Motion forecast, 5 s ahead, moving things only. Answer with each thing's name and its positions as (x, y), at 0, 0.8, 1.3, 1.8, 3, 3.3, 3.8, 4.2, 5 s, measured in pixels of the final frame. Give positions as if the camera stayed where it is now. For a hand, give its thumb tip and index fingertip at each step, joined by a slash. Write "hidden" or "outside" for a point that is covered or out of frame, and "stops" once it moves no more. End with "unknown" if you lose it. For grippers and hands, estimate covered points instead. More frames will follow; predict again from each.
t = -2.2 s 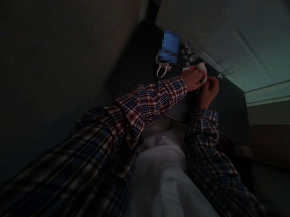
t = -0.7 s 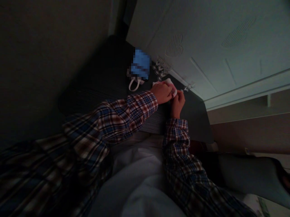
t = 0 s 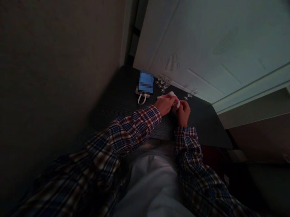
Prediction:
pink and white cloth: (172, 97) (170, 98) (170, 100) (168, 101) (173, 104) (174, 107) (174, 104) (172, 102) (171, 101)
small clear stemmed glass: (175, 107) (175, 108) (176, 107) (174, 109) (180, 111) (179, 115) (179, 112) stops
left hand: (170, 105)/(174, 101) (171, 106)/(173, 103) (172, 108)/(172, 109) (171, 106)/(172, 108) (175, 110)/(176, 107) (175, 113)/(178, 109) (176, 112)/(178, 109) (175, 110)/(177, 107) (176, 110)/(176, 106)
right hand: (180, 104)/(177, 103) (180, 104)/(175, 104) (180, 103)/(177, 105) (178, 105)/(175, 109) (184, 107)/(180, 109) (184, 110)/(180, 110) (183, 110)/(181, 110) (178, 109)/(179, 108) (179, 109)/(178, 107)

